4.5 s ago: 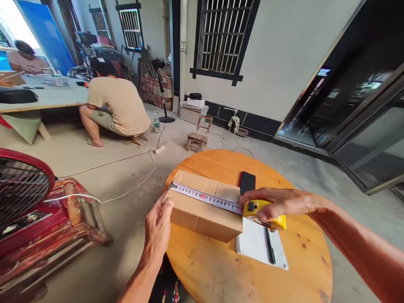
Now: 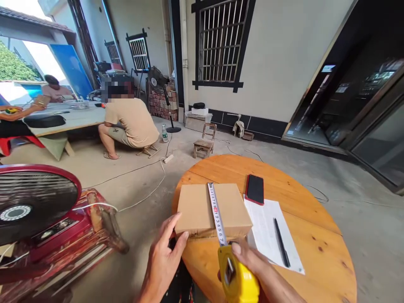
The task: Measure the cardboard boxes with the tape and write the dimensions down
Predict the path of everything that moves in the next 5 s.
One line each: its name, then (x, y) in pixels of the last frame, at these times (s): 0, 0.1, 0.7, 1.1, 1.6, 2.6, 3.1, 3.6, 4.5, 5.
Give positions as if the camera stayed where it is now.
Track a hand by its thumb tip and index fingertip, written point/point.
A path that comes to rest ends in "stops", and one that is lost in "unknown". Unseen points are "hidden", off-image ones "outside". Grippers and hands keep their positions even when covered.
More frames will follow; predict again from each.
brown cardboard box: (213, 210) (214, 210) (214, 209) (200, 200) stops
yellow tape measure: hidden (237, 273) (241, 280) outside (217, 209) (213, 194) stops
black pen: (282, 242) (282, 242) (282, 242) (282, 242) (282, 242) (291, 240) (370, 245) (362, 279) (316, 258) (314, 260)
left hand: (183, 232)/(179, 216) (183, 231)/(180, 215) (185, 232)/(181, 215) (160, 224)/(161, 210) (194, 217)/(193, 198) (294, 278)/(299, 266) (278, 278)/(284, 264) (283, 275)/(287, 265) (277, 270)/(282, 267) (276, 268)/(281, 269)

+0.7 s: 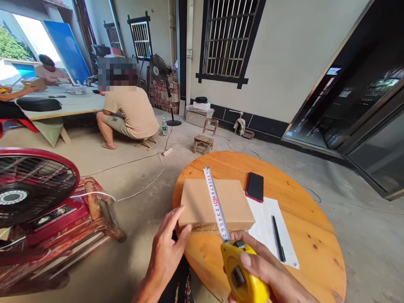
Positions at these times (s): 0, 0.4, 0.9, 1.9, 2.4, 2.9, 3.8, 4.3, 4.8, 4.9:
brown cardboard box: (216, 204) (201, 195) stops
yellow tape measure: (244, 273) (256, 298) (220, 204) (217, 189) stops
black pen: (278, 238) (278, 238) (278, 238) (289, 237) (367, 245) (358, 276) (313, 255) (312, 257) stops
left hand: (187, 224)/(184, 208) (164, 216)/(164, 202) (199, 211)/(198, 192) (292, 273)/(297, 262) (275, 271)/(281, 259) (279, 269)/(284, 260) (274, 264)/(278, 262) stops
right hand: (241, 245)/(225, 237) outside/(235, 275) (222, 223)/(214, 192) (290, 249)/(281, 247) (343, 246)/(345, 243) (332, 262)/(332, 259) (290, 246)/(286, 251) (289, 247)/(284, 252) stops

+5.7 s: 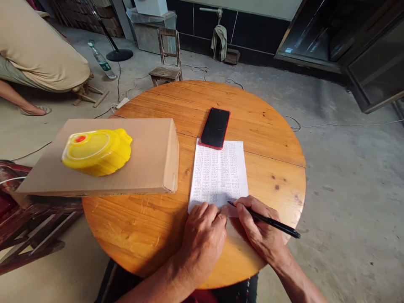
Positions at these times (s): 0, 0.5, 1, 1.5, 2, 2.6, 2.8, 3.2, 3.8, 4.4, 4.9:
black pen: (264, 219) (265, 219) (269, 218) (266, 217) (266, 217) (267, 217) (269, 217) (269, 217) (273, 216) (269, 216) (269, 216)
left hand: (220, 218)/(226, 219) (220, 219)/(226, 217) (220, 219)/(228, 212) (221, 218)/(228, 216) (220, 218)/(228, 213) stops
right hand: (240, 205)/(234, 209) (239, 205)/(233, 210) (243, 205)/(239, 210) stops

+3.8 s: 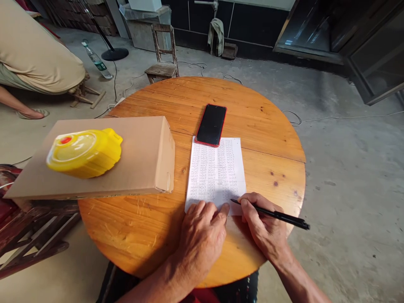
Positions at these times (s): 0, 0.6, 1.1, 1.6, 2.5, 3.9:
black pen: (271, 213) (266, 213) (267, 214) (280, 214) (233, 186) (233, 186)
left hand: (219, 218)/(228, 208) (219, 218)/(227, 210) (218, 218)/(227, 209) (221, 217)/(229, 208) (204, 227)/(210, 216) outside
right hand: (244, 200)/(239, 206) (241, 200)/(236, 205) (242, 201)/(236, 206) (251, 196)/(248, 196) (255, 184)/(242, 172) (73, 180)/(80, 125)

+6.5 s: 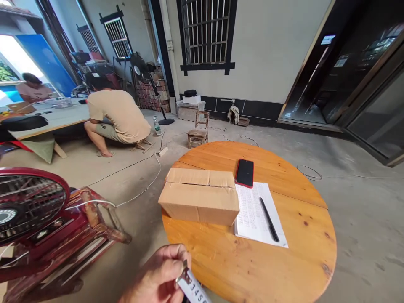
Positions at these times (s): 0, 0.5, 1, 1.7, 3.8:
yellow tape measure: (193, 290) (192, 267) (255, 197) hidden (271, 246)
left hand: (179, 265)/(182, 277) (166, 241)/(172, 255) (165, 191)/(158, 178) (167, 192)/(170, 183) (178, 206)/(162, 186)

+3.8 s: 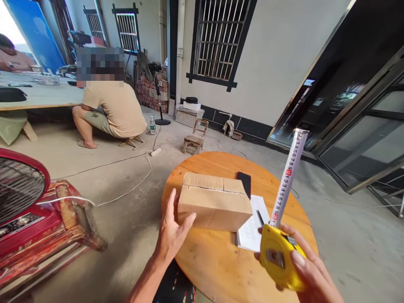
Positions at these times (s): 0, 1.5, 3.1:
brown cardboard box: (213, 203) (209, 195) (209, 195)
yellow tape measure: (282, 258) hidden (242, 261)
left hand: (191, 212)/(174, 190) (186, 210)/(181, 194) (193, 209)/(193, 205)

